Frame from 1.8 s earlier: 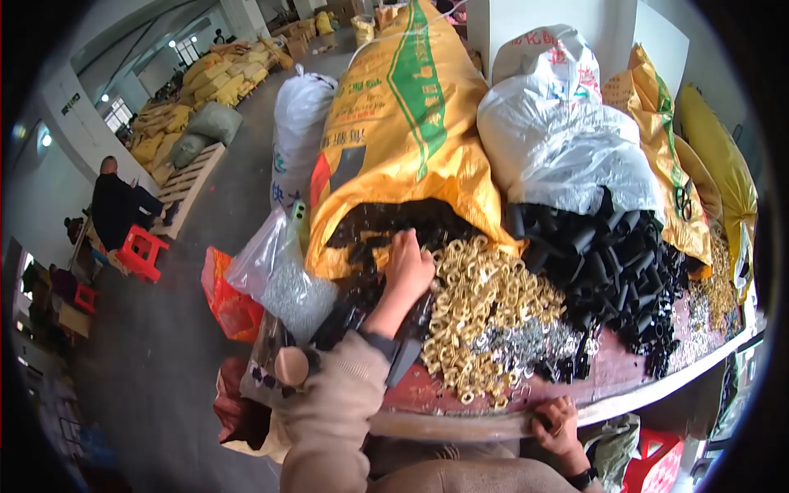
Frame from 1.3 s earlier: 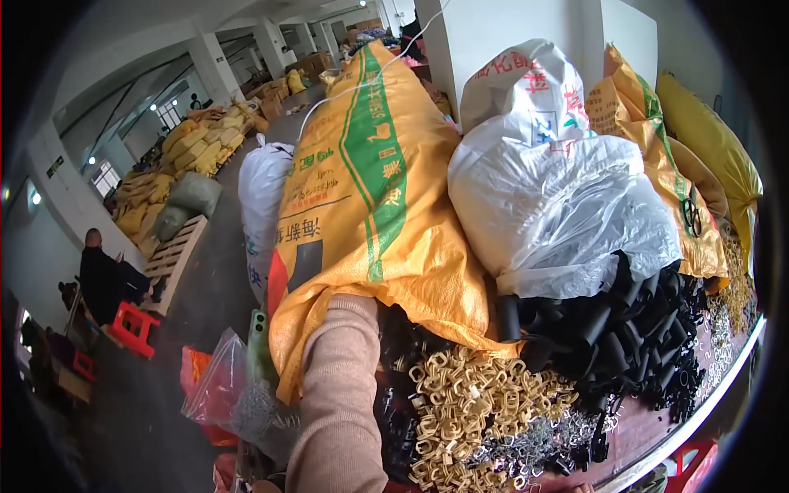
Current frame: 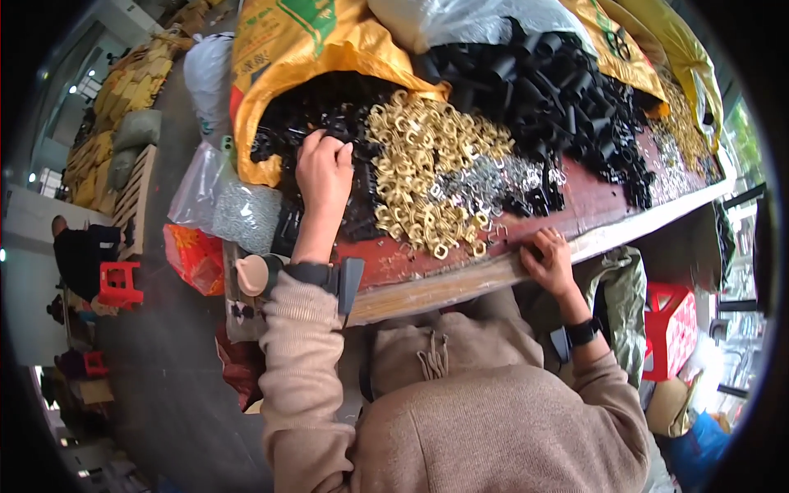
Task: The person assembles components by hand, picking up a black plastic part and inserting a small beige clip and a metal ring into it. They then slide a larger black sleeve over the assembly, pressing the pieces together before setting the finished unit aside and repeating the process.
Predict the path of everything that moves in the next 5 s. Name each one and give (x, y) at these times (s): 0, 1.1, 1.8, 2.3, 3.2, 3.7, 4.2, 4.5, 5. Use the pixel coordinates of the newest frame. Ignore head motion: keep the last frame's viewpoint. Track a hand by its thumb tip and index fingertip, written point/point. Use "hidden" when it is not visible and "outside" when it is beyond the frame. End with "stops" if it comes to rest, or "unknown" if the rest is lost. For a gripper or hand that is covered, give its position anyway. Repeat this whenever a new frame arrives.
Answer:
small black plastic stem part: hidden (395, 251) (413, 258) (403, 253) (460, 243) (459, 231) (463, 232) (461, 230) (472, 223)
left hand: (349, 149)/(338, 151) (390, 251)/(399, 240) (408, 255)/(415, 238) (411, 257)/(418, 247) (479, 244)/(476, 238) (484, 234)/(480, 235) (477, 231)/(472, 225) (478, 233)/(475, 224) (462, 224)/(473, 211)
right hand: (527, 250)/(530, 242) (495, 227)/(494, 222) (484, 230)/(481, 215) (496, 232)/(489, 222) (489, 235)/(482, 240) (491, 230)/(495, 234) (485, 225)/(481, 232) (487, 225)/(482, 234) (488, 240)/(490, 231)

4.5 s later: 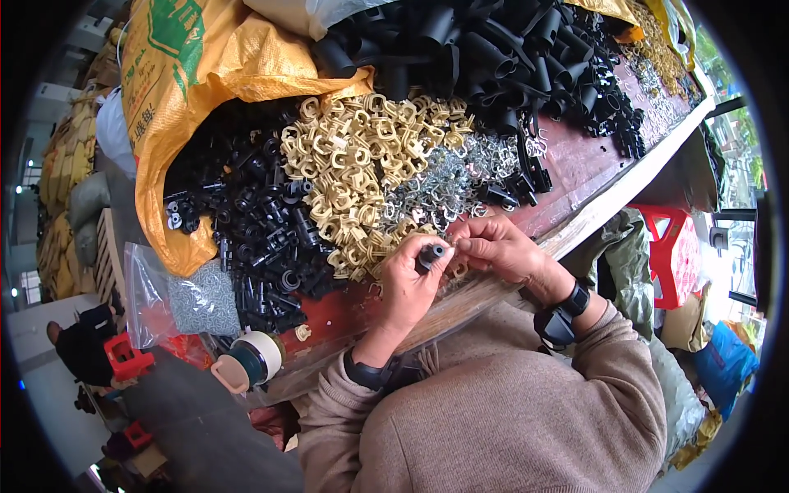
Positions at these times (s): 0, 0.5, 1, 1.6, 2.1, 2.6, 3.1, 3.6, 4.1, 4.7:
small black plastic stem part: (430, 255) (440, 245) (448, 255) (448, 254) (493, 240) (533, 214) (463, 281) (440, 280) (440, 272) (454, 288)
left hand: (451, 253)/(445, 244) (429, 253)/(438, 226) (440, 269)/(449, 240) (439, 272)/(452, 246) (428, 257)/(447, 237) (439, 267)/(442, 251) (450, 288)/(462, 272) (430, 288)/(443, 272) (428, 281)/(443, 267) (446, 293)/(456, 264)
right hand: (460, 241)/(456, 252) (465, 267)/(465, 257) (462, 275)/(459, 265) (460, 283)/(460, 270) (500, 268)/(503, 256) (534, 238)/(538, 231) (486, 292)/(488, 284) (495, 220)/(495, 213) (496, 229)/(498, 219) (459, 274)/(458, 271)

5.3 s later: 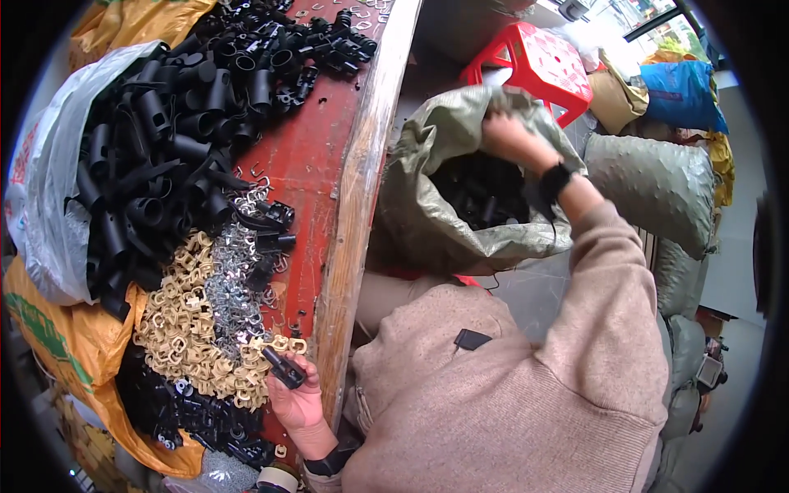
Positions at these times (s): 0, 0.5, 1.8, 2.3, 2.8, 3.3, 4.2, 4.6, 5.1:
small black plastic stem part: (285, 369) (293, 368) (283, 388) (283, 380) (287, 380) (291, 380) (276, 395) (266, 395) (268, 395)
gray-green woven sack: (481, 182) (499, 172) (422, 205) stops
left hand: (273, 382)/(282, 351) (282, 381)/(289, 353) (275, 405)/(282, 376) (275, 396)/(273, 365) (284, 397)/(286, 375) (298, 396)/(291, 374) (279, 408)/(281, 394) (269, 409)/(270, 391) (271, 411)/(267, 392)
right hand: (487, 142)/(489, 128) (435, 230)/(430, 216) (293, 373)/(295, 366) (286, 373)/(292, 368) (302, 391)/(291, 390) (314, 388)/(301, 393) (293, 354)/(276, 356) (281, 369)/(278, 365) (283, 386)/(280, 377)

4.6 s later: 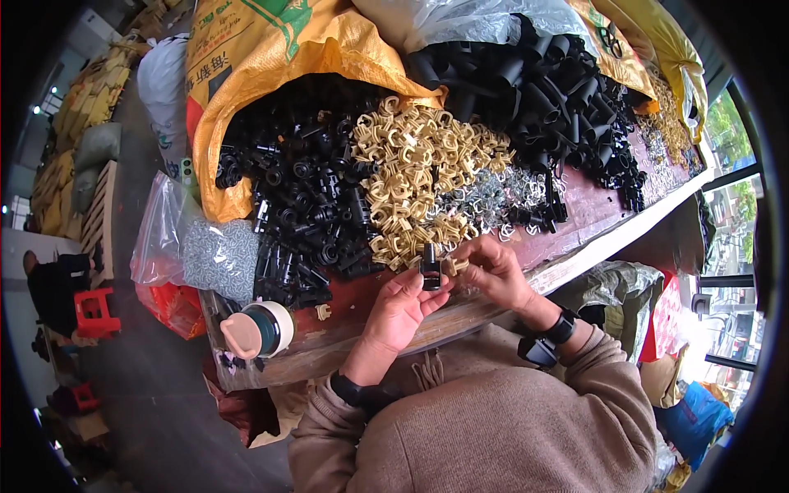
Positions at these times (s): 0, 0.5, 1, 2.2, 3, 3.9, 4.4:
small black plastic stem part: (430, 267) (445, 269) (446, 269) (418, 265) (420, 282) (426, 276) hidden
beige plastic clip: (451, 266) (457, 271) (451, 288) (416, 280) (418, 297) (423, 291) hidden
left hand: (417, 277)/(433, 269) (428, 281)/(442, 267) (432, 290)/(439, 273) (411, 281)/(420, 271) (412, 299)/(420, 286) (416, 294)/(424, 277) unknown
right hand: (460, 269)/(458, 265) (466, 279)/(463, 272) (463, 287)/(465, 285) (527, 199)/(524, 193) (407, 154)/(420, 125) (492, 191)/(487, 183) (468, 177)/(465, 166)

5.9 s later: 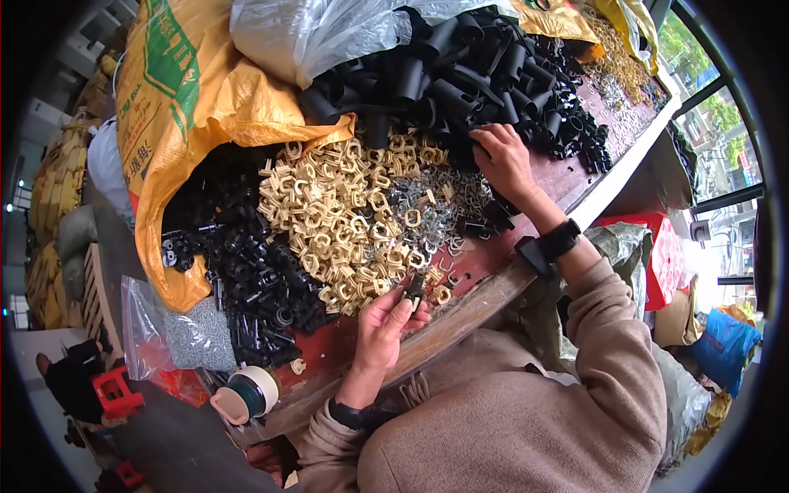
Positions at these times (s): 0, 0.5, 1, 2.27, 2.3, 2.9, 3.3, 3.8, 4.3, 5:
small black plastic stem part: (414, 288) (397, 300) (405, 293) (405, 307) (405, 308) hidden hidden hidden hidden hidden
beige plastic clip: (412, 301) (394, 314) (392, 302) (403, 307) (403, 308) hidden hidden hidden hidden hidden
large black plastic sleeve: hidden (509, 123) (460, 249) (428, 306) (428, 307) (439, 325) (442, 327) (489, 335) hidden hidden
left hand: (404, 302)/(414, 291) (390, 311)/(397, 295) (384, 304)/(390, 283) (411, 311)/(406, 297) (410, 311)/(406, 297) (411, 311)/(392, 275) (377, 295)/(384, 267) (433, 287)/(428, 247) (335, 328)/(321, 311) (325, 355)/(326, 344)
right hand: (485, 143)/(475, 131) (508, 131)/(507, 113) (474, 216)/(444, 228) (428, 271)/(414, 280) (430, 271)/(414, 280) (451, 358)/(400, 300) (446, 357)/(411, 311) (497, 360)/(472, 330) (560, 291)/(557, 281) (372, 339)/(362, 332)

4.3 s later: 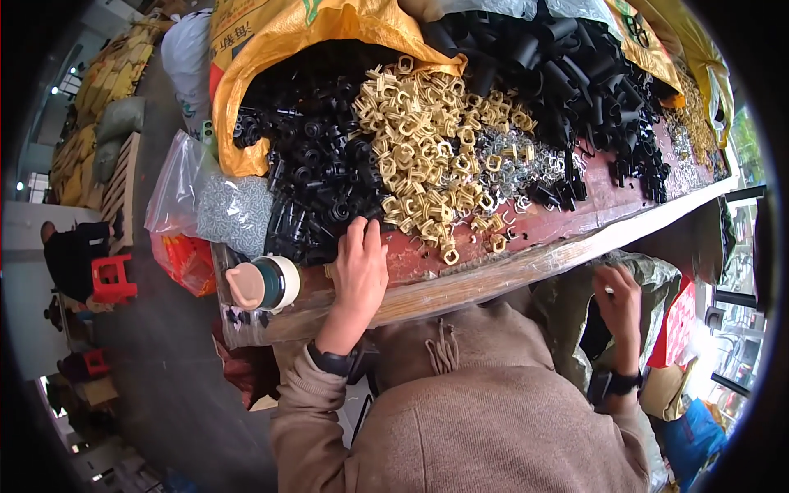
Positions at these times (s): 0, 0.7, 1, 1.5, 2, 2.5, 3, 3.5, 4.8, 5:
small black plastic stem part: hidden (358, 255) (365, 264) (408, 261) (416, 246) (431, 258) (441, 258) (430, 254) (416, 248) (418, 246)
small open metal ring: hidden hidden hidden (431, 260) (441, 245) hidden hidden hidden hidden hidden
left hand: (383, 243)/(377, 221) (367, 263)/(370, 254) (384, 268)/(379, 256) (431, 259)/(427, 260) (433, 244)/(438, 245) (418, 251)/(439, 239) (434, 274)/(448, 260) (418, 258)/(433, 256) (403, 255)/(411, 257) (404, 254)/(411, 256)
right hand: (599, 286)/(599, 275) (414, 268)/(406, 258) (414, 257)/(410, 254) (433, 257)/(431, 246) (444, 255)/(449, 252) (445, 263)/(442, 256) (447, 282)/(450, 277) (492, 207)/(496, 199) (502, 206)/(505, 203) (506, 203)/(509, 200)

